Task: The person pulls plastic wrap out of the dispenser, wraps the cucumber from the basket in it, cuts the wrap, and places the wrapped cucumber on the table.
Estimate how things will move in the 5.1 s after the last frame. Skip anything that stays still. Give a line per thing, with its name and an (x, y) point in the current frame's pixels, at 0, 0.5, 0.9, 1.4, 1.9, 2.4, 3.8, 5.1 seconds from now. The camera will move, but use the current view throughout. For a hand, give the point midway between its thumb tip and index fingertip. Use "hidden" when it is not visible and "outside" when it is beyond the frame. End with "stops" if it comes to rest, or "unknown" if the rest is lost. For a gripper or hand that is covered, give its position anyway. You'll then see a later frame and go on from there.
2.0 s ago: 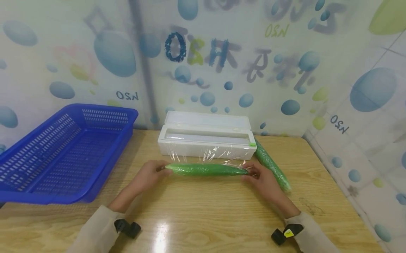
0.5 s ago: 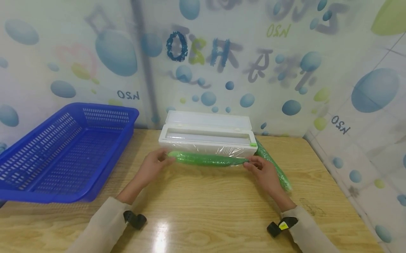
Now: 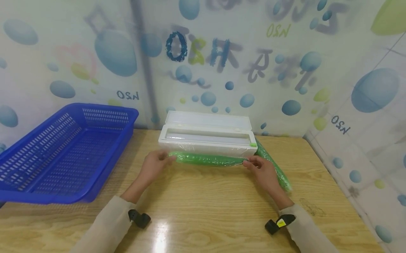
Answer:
left hand: (170, 157) (172, 159) (170, 158) (171, 159) (169, 160) (200, 146) (250, 144) (244, 144)
right hand: (241, 161) (239, 163) (239, 165) (239, 164) (247, 158) (245, 145) stops

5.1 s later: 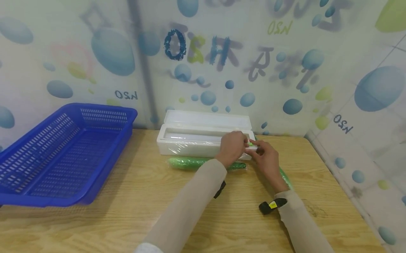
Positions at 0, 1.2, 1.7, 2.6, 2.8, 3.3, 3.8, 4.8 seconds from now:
small green cutter slider: (251, 145) (242, 145) (238, 144) (233, 144) (230, 143) (225, 143) (220, 143) (212, 142)
left hand: (244, 144) (235, 144) (233, 143) (228, 143) (224, 142) (220, 142) (216, 142) (207, 141)

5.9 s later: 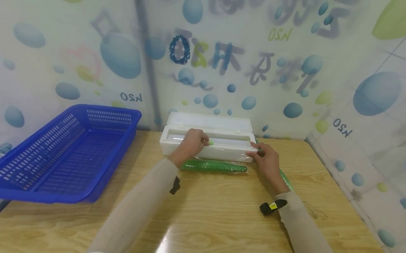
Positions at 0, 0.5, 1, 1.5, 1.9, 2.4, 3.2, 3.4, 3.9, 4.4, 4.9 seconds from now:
small green cutter slider: (211, 143) (209, 143) (201, 142) (196, 141) (190, 141) (187, 141) (186, 140) (184, 140) (181, 140) (173, 139) (171, 139)
left hand: (206, 143) (205, 142) (196, 142) (192, 141) (185, 141) (181, 140) (179, 140) (178, 140) (175, 140) (168, 138) (164, 138)

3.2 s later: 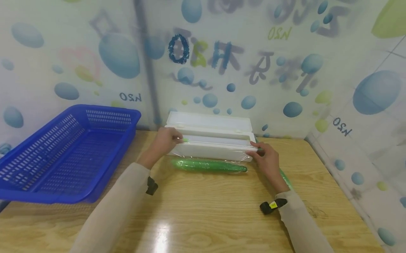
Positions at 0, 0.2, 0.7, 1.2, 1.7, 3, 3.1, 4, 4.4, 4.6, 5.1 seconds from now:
green cucumber in clear plastic wrap: (209, 166) (209, 166) (209, 166) (209, 166) (209, 166) (209, 166) (209, 166) (209, 166) (209, 166) (210, 170) (212, 185)
small green cutter slider: (185, 140) (184, 140) (181, 140) (173, 139) (170, 139) (164, 139) stops
left hand: (179, 140) (178, 140) (174, 140) (167, 138) (164, 138) (168, 163) (169, 163) (175, 164) (177, 164) (177, 167) (175, 178)

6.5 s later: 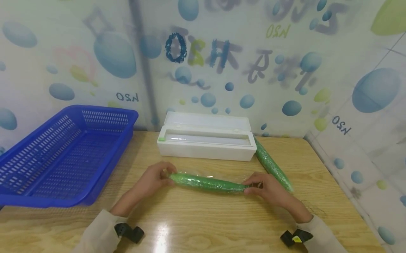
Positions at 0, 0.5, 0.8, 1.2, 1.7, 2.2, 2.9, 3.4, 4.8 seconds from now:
green cucumber in clear plastic wrap: (210, 183) (212, 184) (211, 184) (210, 182) (209, 183) (210, 182) (209, 180) (212, 178) (205, 174)
left hand: (171, 178) (172, 178) (172, 177) (175, 177) (174, 177) (174, 175) (175, 176) (171, 175) (159, 166)
right hand: (240, 188) (240, 188) (242, 187) (242, 185) (242, 186) (241, 189) (240, 187) (237, 186) (235, 175)

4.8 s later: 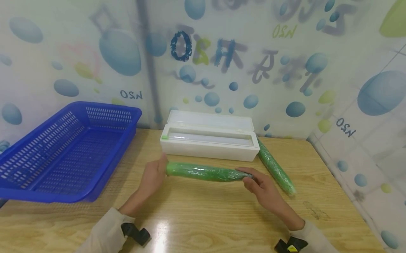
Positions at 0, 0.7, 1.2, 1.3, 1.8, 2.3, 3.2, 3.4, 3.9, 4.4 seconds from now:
left hand: (162, 165) (169, 165) (164, 168) (163, 168) (164, 166) (163, 166) (162, 167) (162, 171) (165, 170) (177, 170)
right hand: (238, 175) (249, 178) (238, 175) (237, 175) (244, 181) (238, 183) (240, 182) (237, 179) (240, 180) (244, 182)

